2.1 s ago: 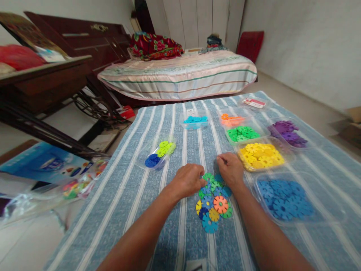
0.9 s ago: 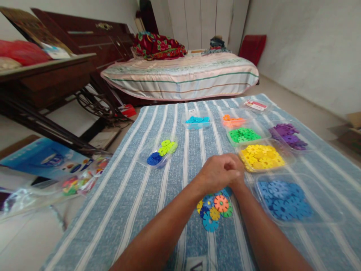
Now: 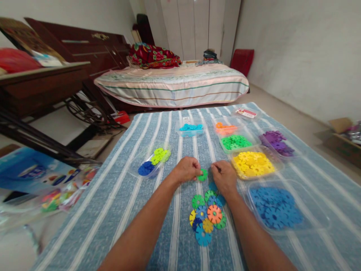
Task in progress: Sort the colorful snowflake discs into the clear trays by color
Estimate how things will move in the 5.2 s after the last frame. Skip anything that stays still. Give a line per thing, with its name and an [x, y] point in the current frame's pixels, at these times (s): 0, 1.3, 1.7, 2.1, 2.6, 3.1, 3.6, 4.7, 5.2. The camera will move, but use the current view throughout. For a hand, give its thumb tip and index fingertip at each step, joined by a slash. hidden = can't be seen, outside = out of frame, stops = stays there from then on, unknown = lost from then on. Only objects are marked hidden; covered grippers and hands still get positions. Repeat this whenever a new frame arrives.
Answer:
green snowflake disc: [210, 196] [210, 196] [212, 197] [213, 198] [212, 160] hidden hidden hidden hidden
left hand: [203, 174]/[200, 173] [206, 196]/[208, 195] [207, 199]/[209, 197] [207, 201]/[209, 199] [211, 157]/[210, 155] [206, 170]/[207, 172] [209, 189]/[210, 188] [197, 199]/[197, 199] [223, 264]/[225, 221]
right hand: [213, 166]/[212, 169] [214, 166]/[212, 169] [213, 166]/[212, 169] [213, 166]/[211, 169] [213, 166]/[211, 169] [213, 166]/[212, 169] [214, 165]/[211, 164] [215, 166]/[215, 158] [215, 166]/[216, 159]

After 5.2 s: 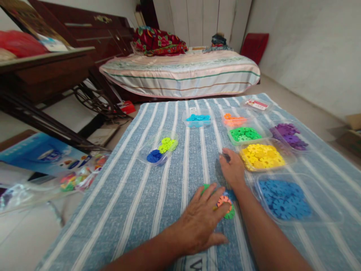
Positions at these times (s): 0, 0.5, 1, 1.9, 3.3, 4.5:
orange snowflake disc: [225, 203] [213, 175] [205, 155] [199, 156] hidden hidden
green snowflake disc: [230, 212] [219, 177] [211, 160] stops
left hand: [228, 244]/[231, 208] [220, 184]/[221, 175] [199, 159]/[201, 152] [189, 158]/[192, 152] stops
right hand: [222, 156]/[222, 150] [227, 152]/[223, 151] [220, 156]/[219, 152] [201, 151]/[203, 157] [227, 106]/[228, 108] [227, 156]/[228, 153]

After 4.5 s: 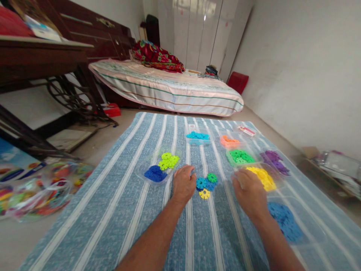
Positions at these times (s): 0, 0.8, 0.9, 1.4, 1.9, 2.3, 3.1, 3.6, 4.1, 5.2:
light blue snowflake disc: [201, 184] [201, 184] [201, 184] [201, 181] [205, 142] hidden hidden hidden hidden hidden
blue snowflake disc: hidden hidden hidden hidden hidden hidden [209, 185] [209, 186] [237, 185] hidden
blue snowflake disc: hidden [213, 181] [213, 181] [213, 181] [213, 181] [213, 181] [213, 181] [213, 181] [213, 181] [231, 182]
blue snowflake disc: [209, 185] [209, 185] [209, 185] [209, 185] [209, 185] [209, 184] [265, 188] hidden hidden hidden
right hand: [235, 177]/[234, 174] [235, 157]/[234, 157] [238, 154]/[241, 149] [201, 186]/[203, 179] [209, 140]/[208, 142] [208, 173]/[209, 172] [267, 191]/[268, 192] [212, 190]/[211, 183] [243, 191]/[242, 188] [237, 186]/[235, 186]

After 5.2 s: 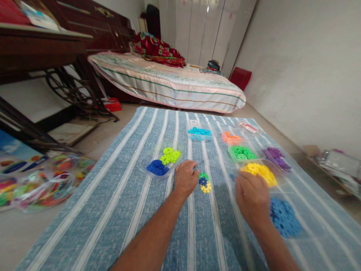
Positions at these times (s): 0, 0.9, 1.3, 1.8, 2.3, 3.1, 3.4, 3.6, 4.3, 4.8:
navy snowflake disc: [203, 181] [198, 168] hidden hidden hidden hidden hidden hidden hidden hidden
green snowflake disc: [204, 177] [204, 177] [204, 177] [204, 177] [204, 177] [217, 161] [234, 149] hidden hidden hidden
clear tray for navy and lime discs: [162, 162] [162, 162] [162, 162] [162, 162] [162, 162] [162, 162] [162, 162] [162, 162] [191, 153] [215, 157]
left hand: [197, 171]/[198, 166] [202, 168]/[202, 170] [162, 163]/[161, 166] [199, 168]/[200, 163] [197, 171]/[198, 168] [194, 169]/[195, 166] [193, 169]/[194, 166] [195, 167]/[198, 165] [160, 148]/[154, 144] unknown
right hand: [239, 181]/[236, 180] [219, 195]/[214, 194] [207, 191]/[208, 185] [216, 185]/[213, 186] [220, 182]/[218, 179] [220, 160]/[220, 167] [233, 153]/[233, 153] [207, 164]/[202, 156] [200, 160]/[197, 162] [223, 168]/[216, 167]

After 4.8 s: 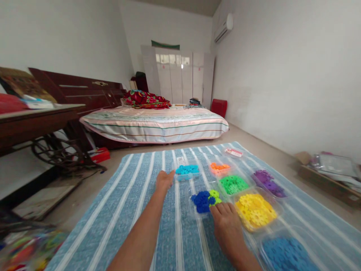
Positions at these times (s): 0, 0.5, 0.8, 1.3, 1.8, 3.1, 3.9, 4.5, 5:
clear tray for navy and lime discs: [206, 201] [207, 200] [211, 202] [211, 202] [211, 202] [211, 202] [211, 202] [209, 207] outside
clear tray for light blue discs: [193, 176] [198, 178] [201, 176] [200, 180] stops
right hand: [218, 213]/[211, 213] [220, 216]/[212, 212] [229, 229]/[222, 217] [321, 248]/[321, 241] [310, 246]/[309, 238] [344, 259]/[331, 248] [344, 263]/[330, 254] [224, 226]/[218, 216] outside

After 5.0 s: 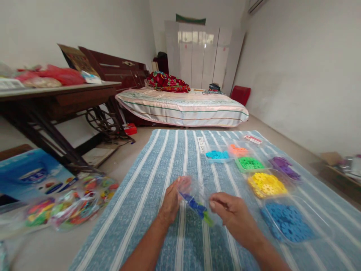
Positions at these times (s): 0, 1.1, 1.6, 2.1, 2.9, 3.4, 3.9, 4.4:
clear tray for navy and lime discs: [196, 203] [164, 165] [156, 172] stops
clear tray for light blue discs: [218, 155] [218, 155] [215, 154] [192, 187] [192, 145] [188, 151] stops
left hand: [182, 178]/[188, 179] [196, 184]/[196, 178] [201, 184]/[199, 178] [181, 170]/[192, 172] [185, 169]/[195, 174] [190, 172]/[195, 176] unknown
right hand: [211, 202]/[208, 209] [176, 165]/[173, 169] [215, 159]/[212, 159] [201, 196]/[205, 201] [194, 150]/[193, 151] [230, 144]/[233, 141] [244, 138]/[248, 142] unknown

